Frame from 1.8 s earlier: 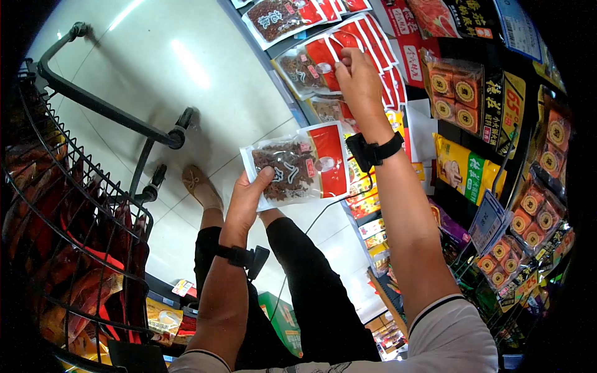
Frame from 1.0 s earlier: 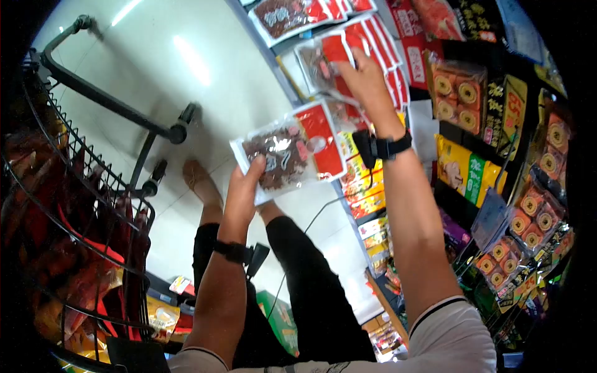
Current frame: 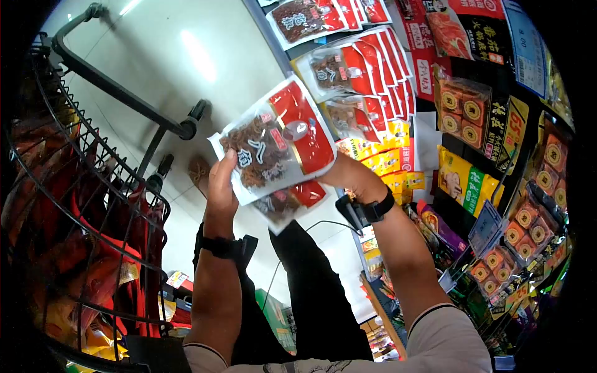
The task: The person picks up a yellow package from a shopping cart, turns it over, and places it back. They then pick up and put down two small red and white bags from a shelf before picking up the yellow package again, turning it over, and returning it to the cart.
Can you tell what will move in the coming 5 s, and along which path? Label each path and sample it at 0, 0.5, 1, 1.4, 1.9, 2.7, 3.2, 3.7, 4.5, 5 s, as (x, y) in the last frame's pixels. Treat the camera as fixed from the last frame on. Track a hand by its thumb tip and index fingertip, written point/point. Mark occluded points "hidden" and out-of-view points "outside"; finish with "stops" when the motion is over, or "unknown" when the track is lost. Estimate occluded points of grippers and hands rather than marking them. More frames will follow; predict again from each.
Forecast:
red and white bag of star anise: (274, 140) (291, 151) (326, 109) (352, 68) (333, 71) (331, 71) (337, 68) stops
red and white bag of star anise: (285, 194) (286, 207) (282, 205) (282, 206) (284, 205) (285, 204) (281, 177) (294, 116) (413, 26) hidden
left hand: (230, 150)/(249, 139) (251, 154)/(265, 150) (267, 162)/(273, 168) (273, 166)/(274, 170) (276, 166)/(277, 170) (278, 165)/(278, 168) (249, 146)/(254, 145) (229, 132)/(236, 125) (265, 145)/(274, 144) (264, 149)/(273, 149)
right hand: (293, 174)/(289, 153) (319, 164)/(314, 138) (357, 107)/(345, 100) (372, 69)/(370, 68) (349, 65)/(355, 71) (357, 68)/(367, 70) (323, 132)/(321, 130) (321, 148)/(315, 142) (430, 65)/(421, 54) (366, 81)/(351, 77)

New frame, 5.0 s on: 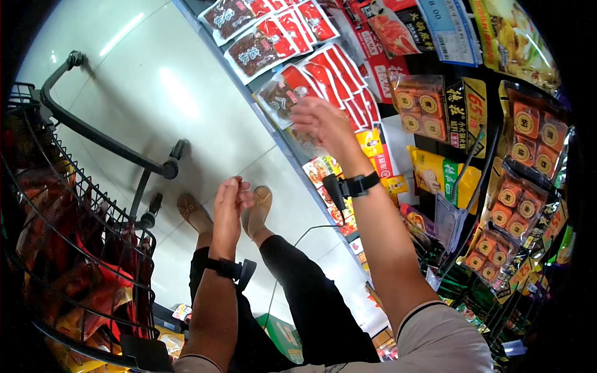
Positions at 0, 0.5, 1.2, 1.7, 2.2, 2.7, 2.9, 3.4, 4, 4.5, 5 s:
left hand: (232, 180)/(242, 179) (233, 186)/(242, 186) (230, 184)/(239, 184) (232, 187)/(241, 186) (235, 189)/(243, 189) (233, 200)/(240, 200) (238, 220)/(241, 221) (247, 297)/(243, 291) (253, 342)/(246, 335) outside unknown
right hand: (314, 103)/(302, 101) (258, 127)/(263, 125) (260, 122)/(264, 122) (298, 161)/(305, 150) (295, 159)/(298, 153) (288, 168)/(293, 158) (276, 199)/(277, 192) outside unknown

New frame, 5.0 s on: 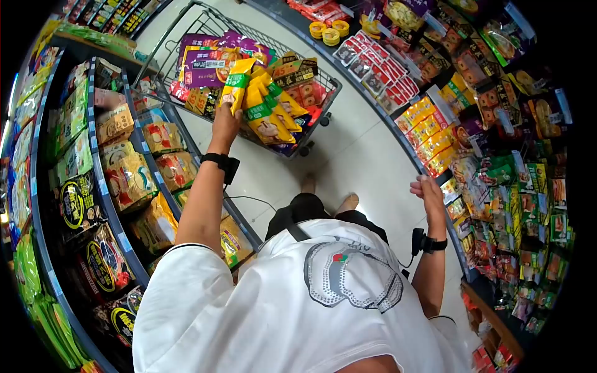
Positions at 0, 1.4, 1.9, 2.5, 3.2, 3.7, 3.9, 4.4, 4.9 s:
yellow hot pot base package with green band: (235, 88) (350, 92) (417, 170) (418, 182) (416, 159) (414, 153) (418, 154) (442, 155) (440, 150)
left hand: (239, 111)/(229, 103) (317, 119)/(327, 95) (424, 173)/(435, 154) (445, 179)/(442, 178) (434, 144)/(429, 146) (430, 134)/(423, 136) (432, 135)/(427, 134) (455, 144)/(453, 134) (444, 147)/(447, 142)
right hand: (425, 176)/(417, 179) (360, 102)/(359, 94) (439, 190)/(433, 176) (457, 202)/(447, 192) (449, 170)/(444, 167) (445, 160)/(441, 157) (453, 161)/(448, 158) (478, 180)/(472, 172) (489, 195)/(481, 178)

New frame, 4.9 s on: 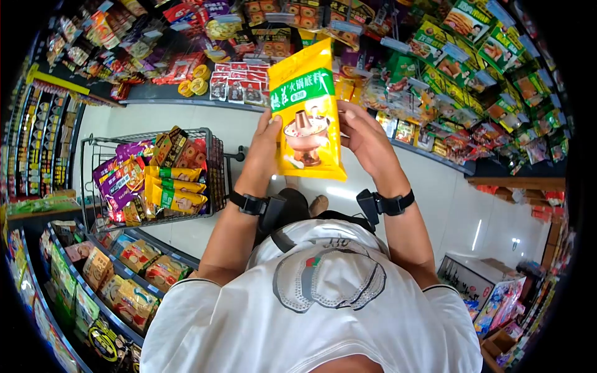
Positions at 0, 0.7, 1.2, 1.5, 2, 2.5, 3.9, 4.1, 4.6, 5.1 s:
yellow hot pot base package with green band: (306, 112) (251, 128) (247, 130) (251, 128) (240, 124) (226, 130) (207, 143) (206, 144) (212, 141) (216, 136)
left hand: (278, 116)/(285, 106) (265, 126)/(306, 122) (261, 135)/(305, 131) (258, 136)/(300, 141) (251, 122)/(291, 120) (242, 121)/(275, 111) (214, 132)/(254, 111) (215, 136)/(244, 130) (216, 136)/(253, 128) (203, 150)/(248, 128)
right hand: (349, 112)/(332, 105) (273, 230)/(258, 213) (272, 233)/(258, 220) (276, 232)/(263, 221) (292, 213)/(277, 205) (289, 203)/(276, 185) (262, 203)/(246, 172) (263, 203)/(247, 171) (266, 201)/(247, 170) (269, 193)/(256, 167)

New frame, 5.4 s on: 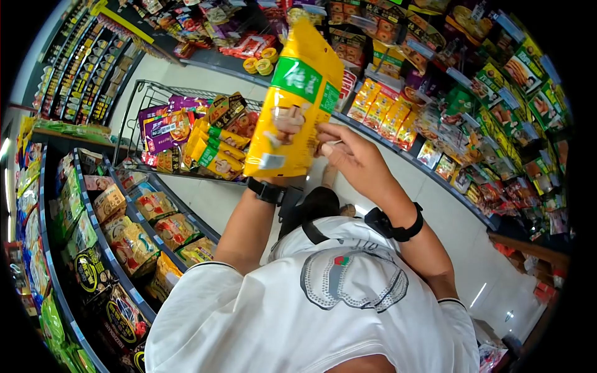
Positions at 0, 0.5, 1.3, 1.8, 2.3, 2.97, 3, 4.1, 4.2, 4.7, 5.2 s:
yellow hot pot base package with green band: (294, 101) (339, 122) (350, 120) (351, 120) (352, 118) (309, 110) (303, 110) (192, 123) (193, 121) (194, 124) (222, 118)
left hand: (273, 111)/(294, 104) (309, 112)/(316, 118) (314, 107)/(330, 113) (312, 104)/(330, 108) (314, 105)/(331, 106) (259, 108)/(279, 99) (253, 109)/(273, 100) (168, 167)/(177, 155) (172, 170)/(177, 156) (176, 181)/(175, 159) (194, 193)/(191, 158)
right hand: (326, 149)/(322, 129) (364, 129)/(353, 124) (378, 128)/(364, 122) (380, 125)/(367, 118) (384, 120)/(370, 115) (346, 109)/(330, 103) (340, 109)/(324, 102) (217, 123)/(211, 120) (219, 122)/(211, 123) (225, 115)/(209, 121) (218, 130)/(213, 133)

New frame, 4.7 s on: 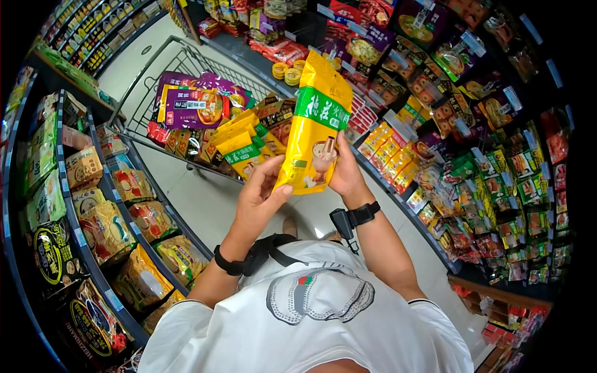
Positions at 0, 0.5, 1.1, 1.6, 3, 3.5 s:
yellow hot pot base package with green band: (316, 126) (341, 133) (369, 134) (397, 140) (408, 177) (396, 153)
left hand: (290, 188)/(283, 157) (335, 212)/(330, 168) (340, 180)/(341, 152) (362, 162)/(363, 141) (408, 166)/(403, 167) (394, 143)/(391, 145)
right hand: (342, 131)/(316, 127) (338, 144)/(314, 141) (374, 140)/(336, 138) (398, 150)/(367, 144) (417, 186)/(411, 187) (402, 161)/(399, 161)

